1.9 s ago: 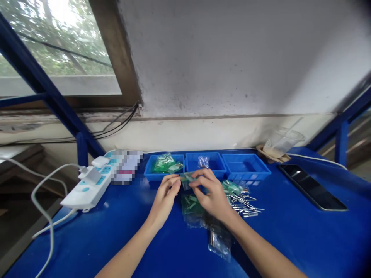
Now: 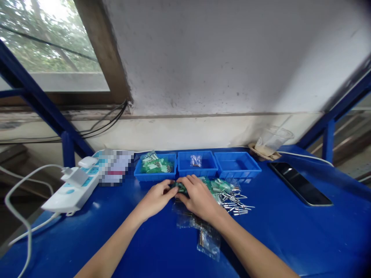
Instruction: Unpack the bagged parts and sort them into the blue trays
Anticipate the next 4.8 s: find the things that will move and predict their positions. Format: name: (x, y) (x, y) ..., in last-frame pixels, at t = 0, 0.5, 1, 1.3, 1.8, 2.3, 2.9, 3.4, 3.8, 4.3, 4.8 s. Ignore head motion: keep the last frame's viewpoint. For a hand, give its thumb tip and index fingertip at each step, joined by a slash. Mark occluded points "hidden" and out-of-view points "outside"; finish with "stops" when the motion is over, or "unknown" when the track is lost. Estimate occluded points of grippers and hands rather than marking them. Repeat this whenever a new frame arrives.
bag of green parts: (181, 188) (182, 178) (163, 164) stops
clear bag of metal parts: hidden hidden hidden (180, 204) (177, 186) (170, 185) (221, 149) (195, 161) (195, 161) (195, 161) hidden
clear bag of metal parts: hidden hidden hidden hidden (183, 217) (183, 217) (183, 212) (179, 186) (182, 192) (178, 183) (198, 161)
left hand: (178, 186)/(179, 186) (174, 187)/(183, 185) (158, 169)/(159, 165) (152, 168)/(154, 159) (173, 179)/(175, 187) (172, 178)/(174, 183) (186, 210)/(186, 199) (175, 188)/(174, 189) (180, 194)/(184, 195) (174, 181)/(174, 183) (182, 186)/(183, 181)
right hand: (178, 194)/(176, 184) (185, 172)/(185, 182) (185, 186)/(174, 183) (179, 211)/(176, 192) (184, 187)/(179, 189) (176, 191)/(173, 187) (217, 158)/(215, 155) (184, 177)/(182, 187) (182, 186)/(183, 187) (179, 191)/(176, 190) (208, 168)/(207, 165)

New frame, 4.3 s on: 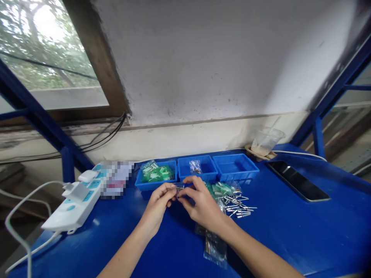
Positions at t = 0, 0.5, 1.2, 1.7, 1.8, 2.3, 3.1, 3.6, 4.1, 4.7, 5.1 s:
clear bag of metal parts: (180, 191) (198, 167) (193, 168) hidden hidden hidden hidden hidden hidden hidden hidden
clear bag of metal parts: hidden hidden (181, 198) (186, 182) (199, 165) (194, 169) (194, 169) (194, 169) (194, 169) (194, 169) hidden
bag of green parts: hidden (202, 210) (202, 210) (202, 210) (202, 210) (196, 209) (183, 195) (209, 161) (165, 165) (156, 170) (156, 170)
clear bag of metal parts: hidden hidden hidden hidden (203, 228) (203, 228) (203, 228) (203, 228) (189, 211) (177, 199) (218, 156)
left hand: (176, 189)/(176, 191) (184, 193)/(185, 188) (173, 195)/(176, 197) (180, 194)/(182, 188) (183, 196)/(184, 187) (190, 212)/(189, 205) (177, 194)/(181, 198) (192, 208)/(191, 199) (187, 210)/(190, 200) (174, 194)/(180, 198) (187, 205)/(184, 193)
right hand: (182, 198)/(179, 197) (208, 173)/(207, 171) (187, 187)/(185, 184) (190, 180)/(192, 173) (208, 170)/(209, 165) (192, 182)/(191, 176) (185, 187)/(184, 190) (212, 167)/(218, 167) (181, 179)/(175, 168) (180, 188)/(180, 195) (216, 165)/(216, 158)

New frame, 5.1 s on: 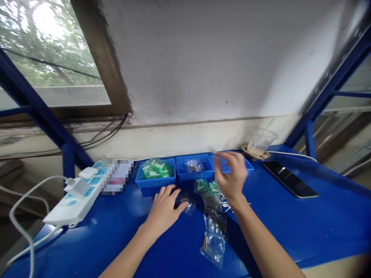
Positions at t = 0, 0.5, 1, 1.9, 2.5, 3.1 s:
clear bag of metal parts: (215, 153) (194, 165) (194, 165) hidden hidden hidden
clear bag of metal parts: (187, 205) (182, 189) (177, 184) (221, 148) (192, 165) (192, 165)
clear bag of metal parts: hidden (184, 204) (184, 204) (182, 202) (181, 188) (176, 185)
left hand: (185, 200)/(182, 190) (176, 188)/(179, 188) (173, 181)/(177, 185) (186, 203)/(183, 193) (175, 188)/(180, 188) (174, 181)/(177, 184)
right hand: (214, 161)/(213, 155) (185, 176)/(189, 190) (183, 184)/(178, 184) (217, 158)/(216, 151) (183, 177)/(186, 191) (186, 190)/(177, 189)

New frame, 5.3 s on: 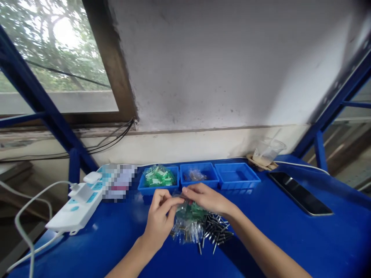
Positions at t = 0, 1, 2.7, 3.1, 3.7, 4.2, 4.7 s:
bag of green parts: hidden (184, 210) (178, 198) (181, 197) (158, 173) (156, 173) (154, 176)
bag of green parts: hidden (193, 210) (193, 210) (193, 210) (193, 210) (195, 208) (194, 200)
left hand: (174, 201)/(183, 201) (186, 211)/(188, 211) (179, 204)/(175, 201) (175, 204)/(180, 207) (162, 174)/(161, 172) (169, 179)/(169, 176) (189, 193)/(189, 199)

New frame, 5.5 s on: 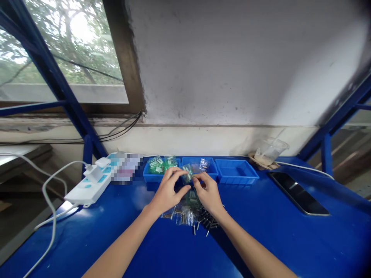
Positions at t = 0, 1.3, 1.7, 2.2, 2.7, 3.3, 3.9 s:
bag of green parts: (187, 175) (174, 162) stops
bag of green parts: hidden (196, 185) (179, 171) (165, 168) stops
left hand: (187, 184)/(188, 172) (185, 177)/(186, 184) (179, 171)/(179, 170) (171, 168)/(170, 167) (168, 170)/(168, 169) (175, 170)/(174, 171) (182, 176)/(183, 186)
right hand: (194, 177)/(190, 181) (197, 188)/(193, 184) (188, 194)/(182, 191) (191, 186)/(189, 184) (191, 186)/(189, 185) (186, 193)/(184, 188) (191, 185)/(186, 185)

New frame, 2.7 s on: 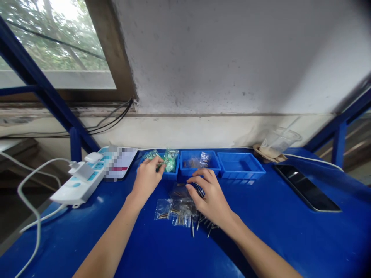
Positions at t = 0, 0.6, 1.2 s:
clear bag of metal parts: (181, 191) (180, 190) (184, 183)
left hand: (164, 166)/(164, 165) (172, 166)/(171, 167) (180, 174)/(181, 184)
right hand: (191, 185)/(188, 184) (185, 192)/(183, 186) (191, 183)/(184, 183)

